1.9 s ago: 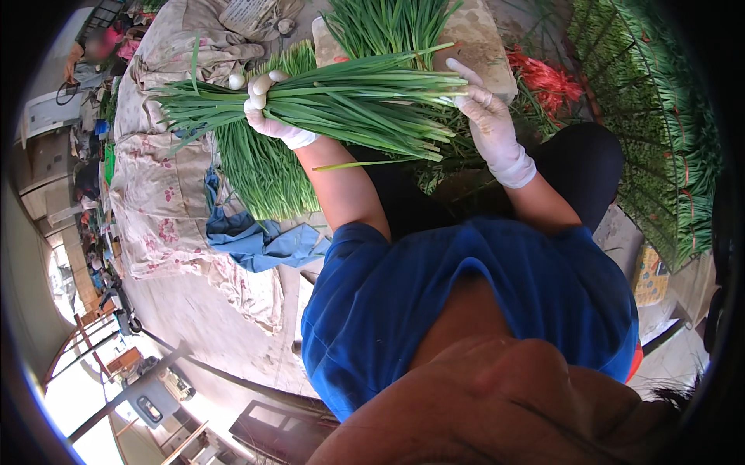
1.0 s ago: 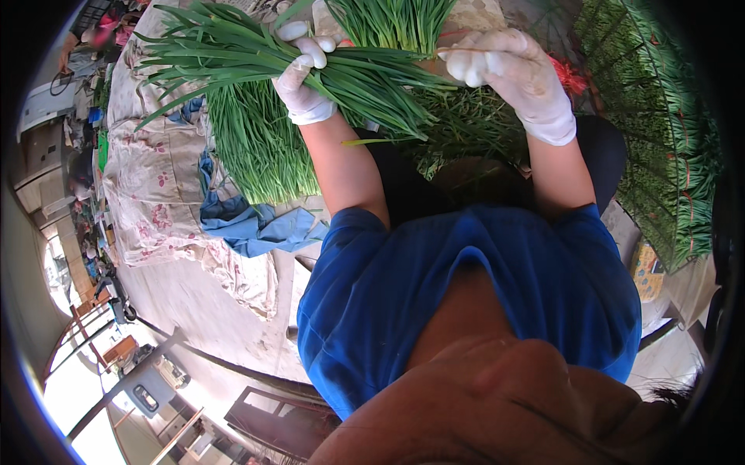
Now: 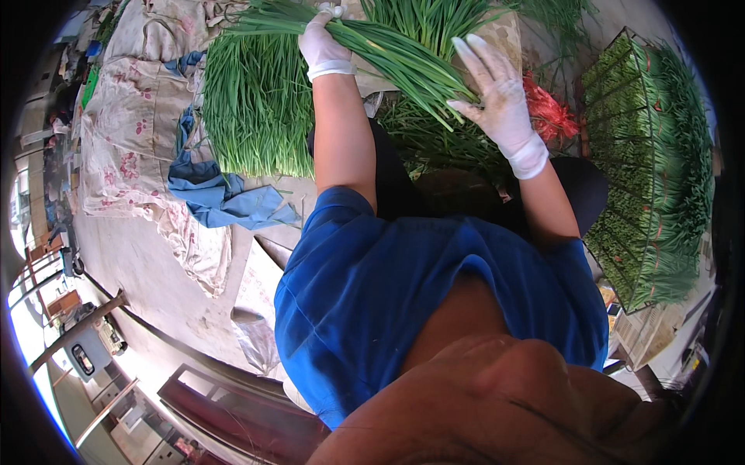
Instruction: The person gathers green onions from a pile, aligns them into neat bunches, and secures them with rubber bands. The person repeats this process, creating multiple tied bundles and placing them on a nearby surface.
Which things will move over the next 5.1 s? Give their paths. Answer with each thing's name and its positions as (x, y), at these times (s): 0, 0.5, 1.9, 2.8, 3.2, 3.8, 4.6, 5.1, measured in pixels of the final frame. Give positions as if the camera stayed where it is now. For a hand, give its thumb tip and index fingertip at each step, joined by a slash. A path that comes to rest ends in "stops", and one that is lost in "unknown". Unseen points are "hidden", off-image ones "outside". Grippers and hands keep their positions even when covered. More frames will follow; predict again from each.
bunch of green onions: (367, 42) (370, 35) (355, 32) (359, 38) (370, 39) (357, 39) (361, 39) (331, 41)
left hand: (328, 13)/(328, 7) (309, 22)/(308, 21) (300, 36)/(300, 32) (300, 34)/(302, 31) (314, 22)/(316, 20) (311, 16)/(307, 3) (318, 21)/(318, 21) (259, 28)/(262, 16)
right hand: (463, 97)/(466, 52) (492, 117)/(486, 106) (522, 111)/(505, 102) (476, 118)/(465, 127) (456, 68)/(458, 55) (448, 90)/(450, 81) (444, 77)/(446, 68) (484, 156)/(479, 148)

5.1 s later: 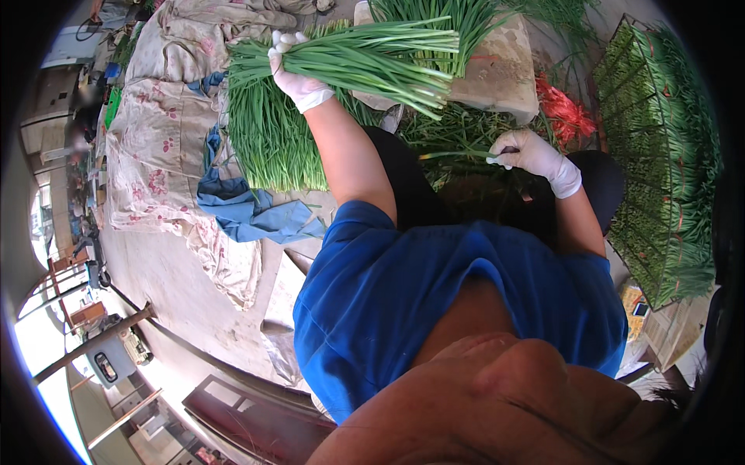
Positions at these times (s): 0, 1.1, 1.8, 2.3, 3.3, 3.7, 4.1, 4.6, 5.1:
bunch of green onions: (343, 58) (331, 83) (333, 81) (328, 81) (378, 83) (388, 72) (481, 40) (524, 40) (467, 42)
left hand: (273, 51)/(274, 39) (261, 66)/(259, 52) (262, 67)/(255, 52) (259, 74)/(254, 59) (326, 39)/(341, 16) (350, 22)/(367, 6) (405, 12)/(438, 22) (555, 132)/(541, 100) (492, 129)/(496, 111)
right hand: (499, 158)/(494, 150) (490, 146)/(498, 147) (484, 123)/(478, 121) (509, 143)/(509, 140) (482, 128)/(442, 105) (429, 167)/(420, 140) (517, 146)/(497, 142) (522, 144)/(535, 138) (488, 177)/(495, 163)

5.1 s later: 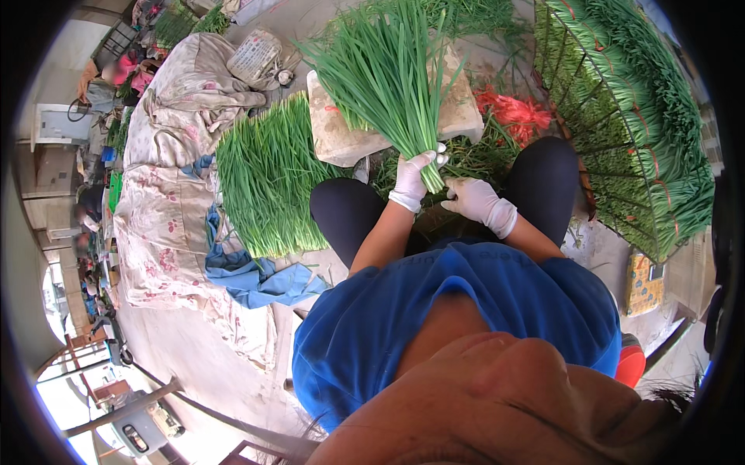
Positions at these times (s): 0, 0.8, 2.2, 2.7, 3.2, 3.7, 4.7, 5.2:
bunch of green onions: (390, 87) (420, 84) (432, 82) (484, 59) (396, 38) (396, 50) (384, 67) (384, 67)
thick bunch of green onions: (358, 88) (358, 88) (358, 88) (358, 88) (358, 88) (338, 66) (356, 80) (356, 80)
left hand: (432, 156)/(433, 139) (439, 173)/(445, 156) (345, 110)/(364, 71) (458, 131)/(438, 83) (335, 86)/(333, 102) (370, 79)/(342, 92) (334, 88)/(333, 98) (338, 117)/(337, 114)
right hand: (446, 200)/(450, 185) (495, 84)/(497, 94) (398, 212)/(386, 180) (457, 92)/(458, 80) (380, 43)/(391, 41) (388, 42)/(390, 48) (402, 60)/(411, 58) (434, 97)/(437, 96)

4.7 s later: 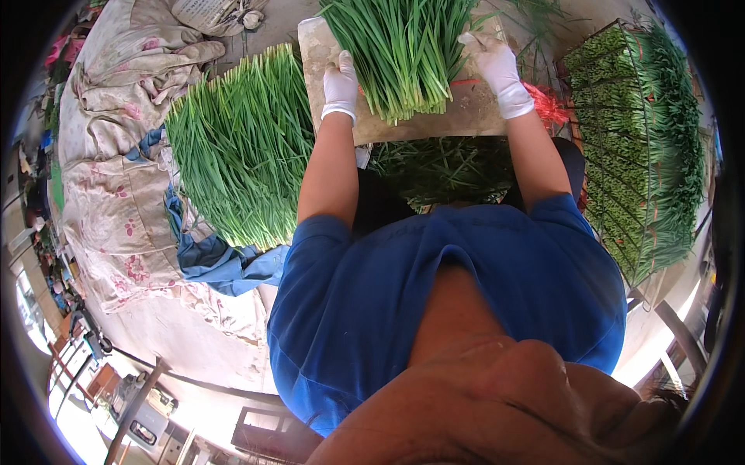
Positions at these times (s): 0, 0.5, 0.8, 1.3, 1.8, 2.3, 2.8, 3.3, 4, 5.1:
bunch of green onions: (425, 41) (425, 41) (425, 41) (425, 41) (425, 41) (427, 28) (417, 17) (417, 25) stops
thick bunch of green onions: (382, 46) (382, 46) (382, 46) (382, 46) (382, 46) (395, 35) (383, 28) (384, 35) stops
red tie band: (463, 81) (353, 84) (464, 74) (354, 82) (470, 59) (393, 64) (396, 59) (387, 81) stops
left hand: (349, 54)/(338, 61) (341, 85)/(339, 80) (348, 84)/(342, 79) (348, 74)/(346, 74) (352, 75)/(355, 76) (395, 45)/(390, 59) (421, 87)/(391, 80) (387, 91)/(386, 87) (387, 90)/(380, 82) (394, 87)/(386, 75)
right hand: (459, 42)/(464, 37) (468, 81)/(471, 80) (475, 74)/(475, 76) (471, 69)/(464, 68) (467, 69)/(463, 60) (432, 62)/(429, 61) (404, 60)/(400, 56) (394, 78)/(389, 75) (396, 77)/(395, 77) (397, 77)/(388, 75)

